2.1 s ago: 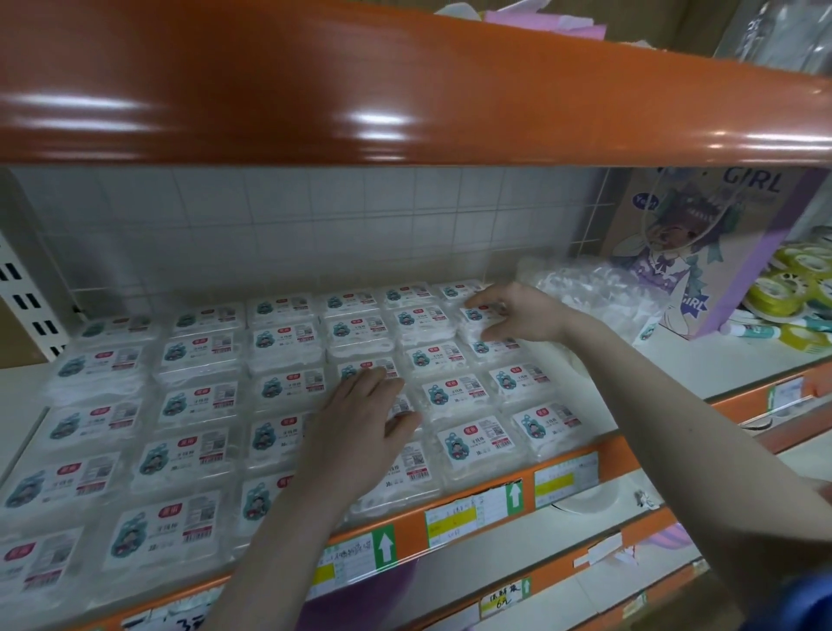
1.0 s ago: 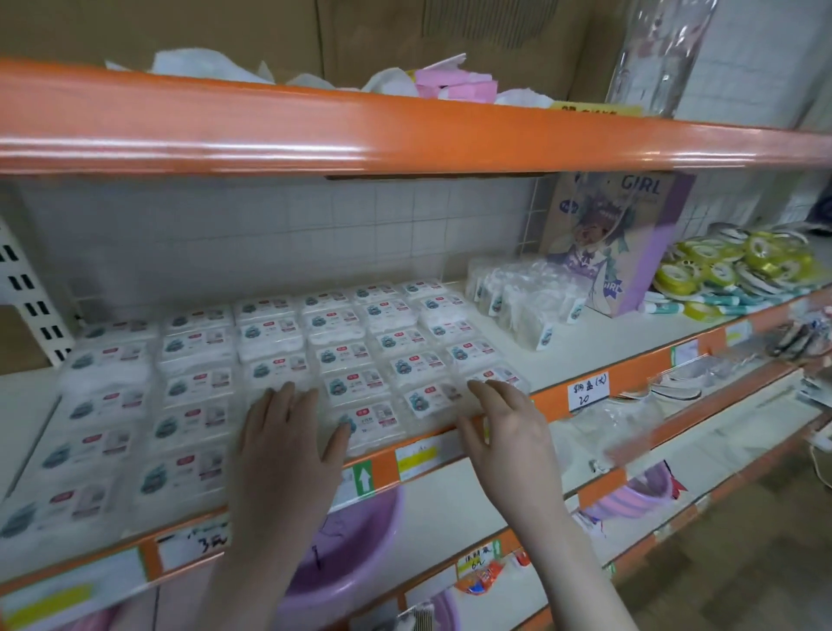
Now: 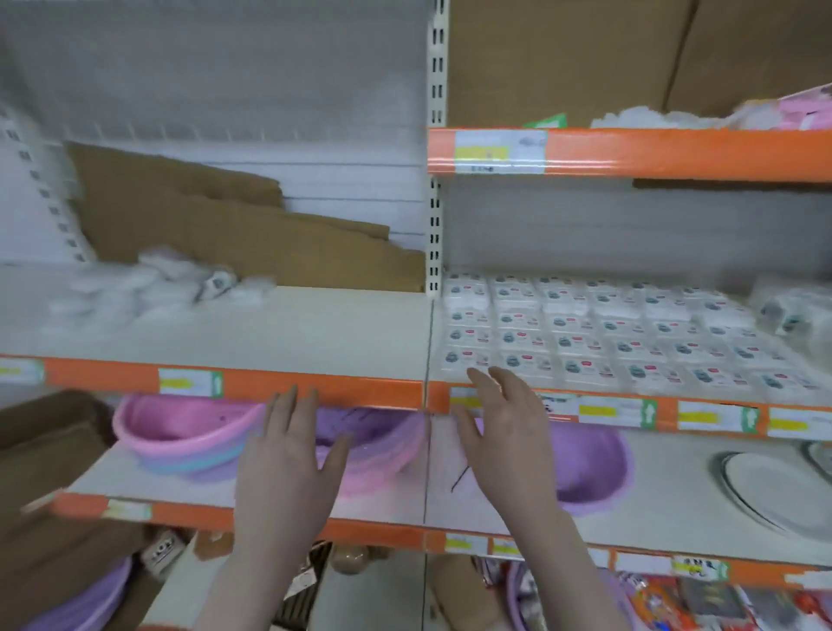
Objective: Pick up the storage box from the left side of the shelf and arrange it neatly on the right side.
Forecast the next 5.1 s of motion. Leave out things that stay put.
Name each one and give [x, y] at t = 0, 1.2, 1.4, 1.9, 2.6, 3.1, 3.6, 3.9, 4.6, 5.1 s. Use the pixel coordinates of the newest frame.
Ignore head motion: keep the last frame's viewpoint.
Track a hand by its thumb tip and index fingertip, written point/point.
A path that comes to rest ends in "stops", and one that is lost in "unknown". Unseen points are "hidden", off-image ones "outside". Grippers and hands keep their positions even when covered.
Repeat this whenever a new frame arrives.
small clear plastic box with label: hidden [127, 282] [127, 282] [133, 286] [160, 284] [180, 290] [257, 319] [276, 345] [468, 414] [592, 386]
small clear plastic box with label: hidden hidden hidden hidden [75, 265] [104, 269] [133, 295] [147, 324] [314, 369] [450, 368]
left hand: [344, 435]/[310, 406] [47, 327]/[26, 305] [43, 311]/[27, 289] [44, 284]/[41, 261] [106, 268]/[100, 254] [109, 279]/[111, 266] [129, 306]/[144, 268] [145, 335]/[166, 289] [317, 382]/[337, 325] [451, 383]/[456, 329]
right hand: [460, 412]/[473, 382] [132, 287]/[140, 264] [118, 290]/[115, 264] [124, 295]/[116, 270] [136, 300]/[154, 265] [151, 298]/[182, 269] [233, 340]/[260, 309] [248, 366]/[280, 332] [428, 427]/[479, 385] [566, 397]/[601, 359]

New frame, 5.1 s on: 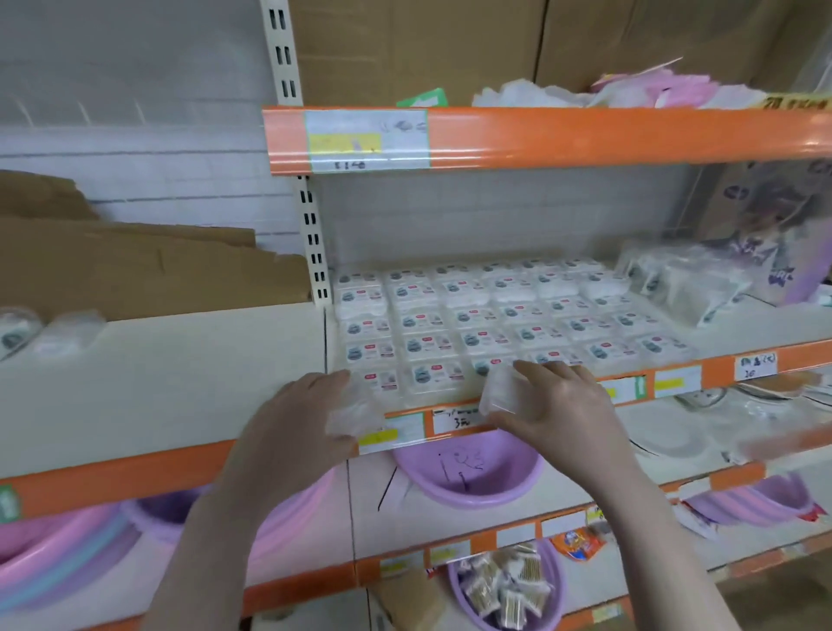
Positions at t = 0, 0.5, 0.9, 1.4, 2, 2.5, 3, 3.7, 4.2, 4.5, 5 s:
small clear plastic box with label: [510, 393] [441, 357] [384, 339] [364, 332] [374, 348] [381, 358] [369, 331] [365, 318] stops
small clear plastic box with label: [354, 409] [327, 374] [284, 374] [266, 369] [273, 368] [286, 366] [287, 366] [283, 359] [379, 345] [448, 344] [460, 362]
left hand: [358, 427]/[353, 357] [326, 394]/[320, 333] [281, 390]/[279, 330] [267, 380]/[272, 325] [276, 377]/[281, 325] [287, 376]/[290, 325] [287, 376]/[292, 328] [290, 366]/[295, 315] [384, 360]/[385, 306] [450, 356]/[451, 303] [464, 379]/[453, 330]
right hand: [487, 415]/[514, 362] [422, 372]/[444, 326] [367, 357]/[381, 317] [358, 339]/[363, 308] [394, 354]/[377, 334] [397, 376]/[369, 335] [373, 346]/[363, 318] [380, 331]/[383, 308] [489, 342]/[494, 325] [515, 341]/[519, 334] [518, 345]/[525, 341]

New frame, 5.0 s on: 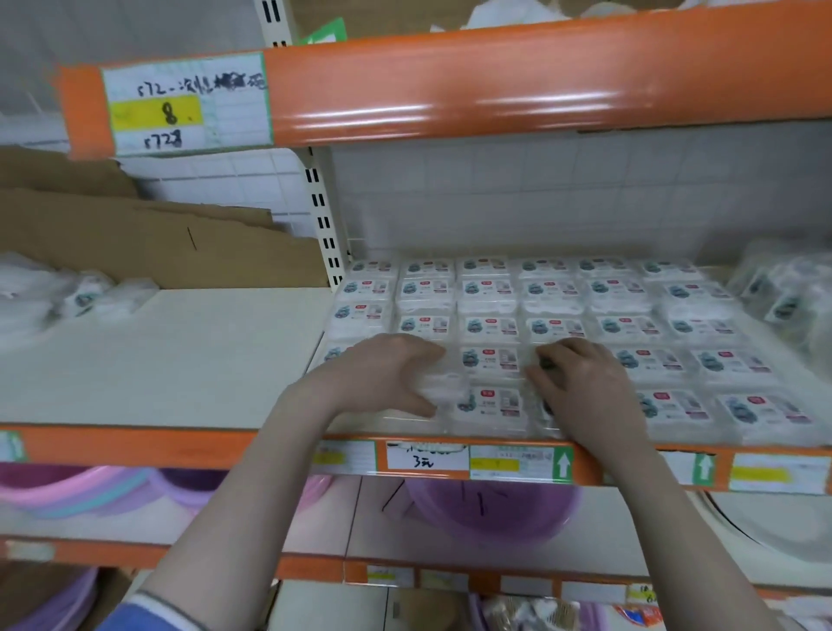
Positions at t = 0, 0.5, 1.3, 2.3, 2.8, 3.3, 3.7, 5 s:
small clear plastic box with label: [439, 385] [438, 362] [438, 356] [439, 363] [432, 333] [425, 319] [422, 314] [329, 390]
left hand: [437, 408]/[445, 344] [440, 338]/[454, 323] [444, 395]/[416, 362] [448, 393]/[441, 331] [456, 348]/[432, 314] [449, 328]/[424, 303] [449, 318]/[421, 298] [4, 509]/outside
right hand: [534, 372]/[546, 368] [535, 372]/[545, 368] [536, 375]/[547, 369] [539, 374]/[544, 366] [529, 364]/[543, 373] [534, 364]/[543, 374] [531, 358]/[548, 372] [187, 457]/[239, 415]

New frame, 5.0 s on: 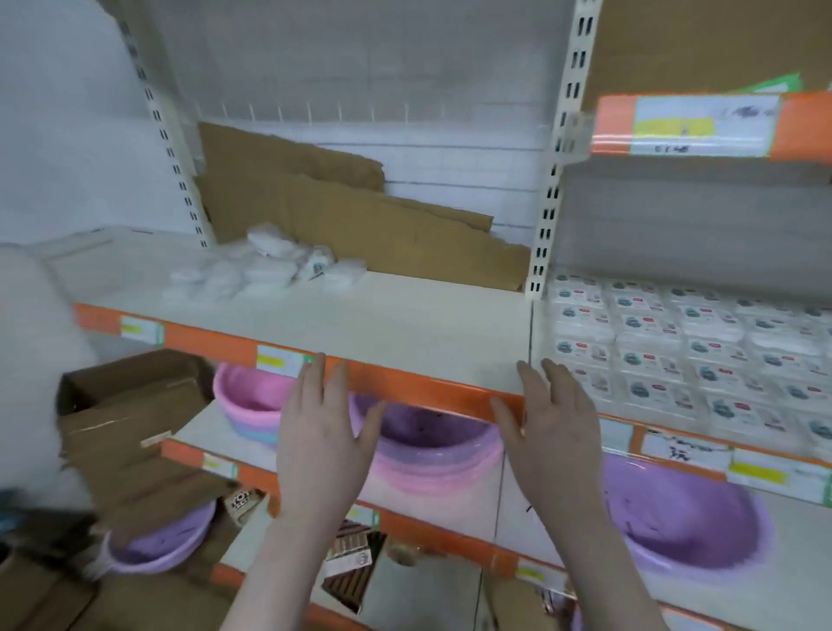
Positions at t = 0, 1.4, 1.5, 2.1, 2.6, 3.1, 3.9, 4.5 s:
small clear plastic box with label: [270, 271] [270, 271] [270, 272] [288, 277] [307, 296] [305, 301] [342, 340] [549, 469]
small clear plastic box with label: hidden [222, 267] [222, 267] [219, 268] [236, 276] [240, 276] [234, 302] [385, 388]
left hand: [377, 403]/[341, 377] [187, 271]/[167, 253] [186, 271]/[168, 250] [217, 282]/[230, 247] [225, 287]/[253, 260] [238, 287]/[251, 263] [228, 313]/[259, 282] [375, 422]/[420, 368]
right hand: [502, 397]/[525, 376] [247, 273]/[263, 244] [250, 277]/[265, 249] [271, 282]/[287, 254] [285, 302]/[303, 269] [285, 306]/[303, 274] [310, 353]/[344, 313] [505, 492]/[564, 425]

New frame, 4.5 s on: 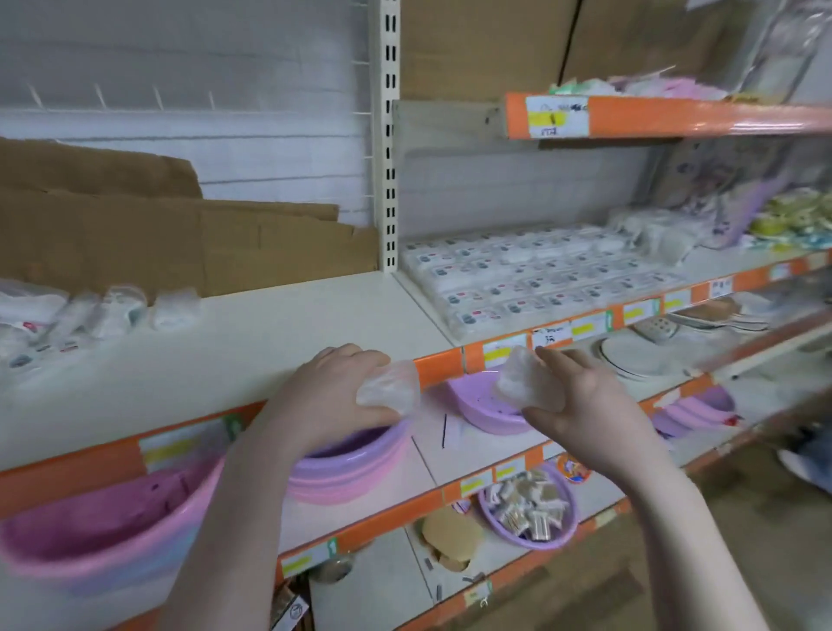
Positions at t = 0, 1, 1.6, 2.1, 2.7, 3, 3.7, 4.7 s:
small clear plastic box with label: [528, 381] [581, 283] [564, 272] [561, 264] [579, 276] [583, 279] [580, 277] [549, 256]
small clear plastic box with label: [389, 389] [522, 293] [523, 294] [523, 294] [527, 296] stops
left hand: [417, 418]/[398, 358] [533, 302]/[522, 268] [534, 303]/[514, 273] [537, 303]/[513, 273] stops
right hand: [523, 410]/[532, 345] [583, 296]/[574, 260] [564, 274]/[538, 256] [561, 269]/[544, 250] [587, 288]/[564, 261] [585, 296]/[578, 282] [581, 284]/[570, 279] [547, 268]/[528, 246]

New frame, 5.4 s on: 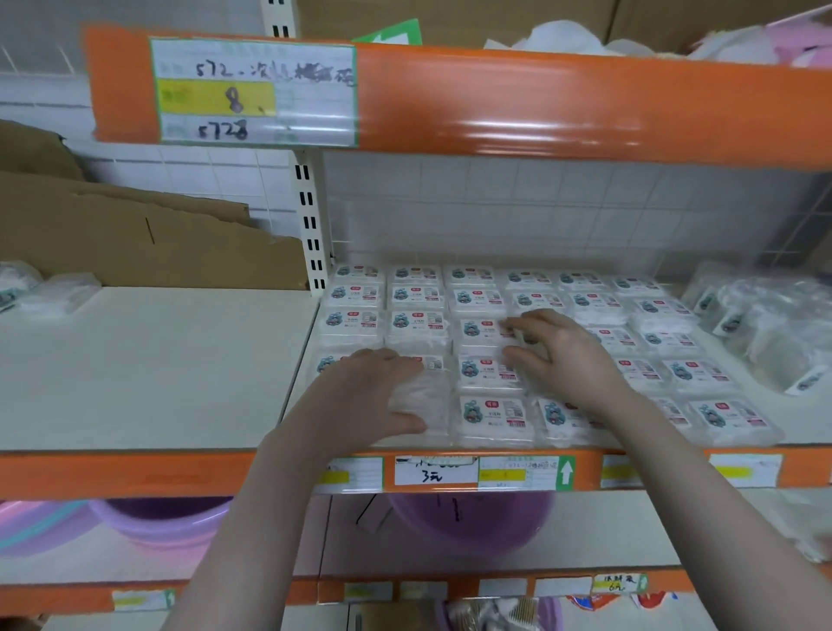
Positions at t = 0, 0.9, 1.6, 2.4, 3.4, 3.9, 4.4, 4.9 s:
small clear plastic box with label: [485, 333] [510, 332] stops
small clear plastic box with label: [421, 397] [586, 395] [617, 400] [600, 367] [599, 371] [569, 341] [558, 330] [567, 331]
left hand: [433, 417]/[432, 357] [607, 415]/[592, 353] [635, 420]/[623, 370] [614, 385]/[599, 349] [635, 395]/[572, 350] [602, 351]/[564, 331] [588, 334]/[549, 320] [576, 347]/[542, 335]
right hand: [506, 347]/[506, 321] [657, 387]/[658, 376] [668, 388]/[657, 388] [670, 387]/[658, 384] [669, 389]/[661, 385] [660, 394]/[661, 385] [665, 394]/[661, 394] [673, 390]/[675, 380]

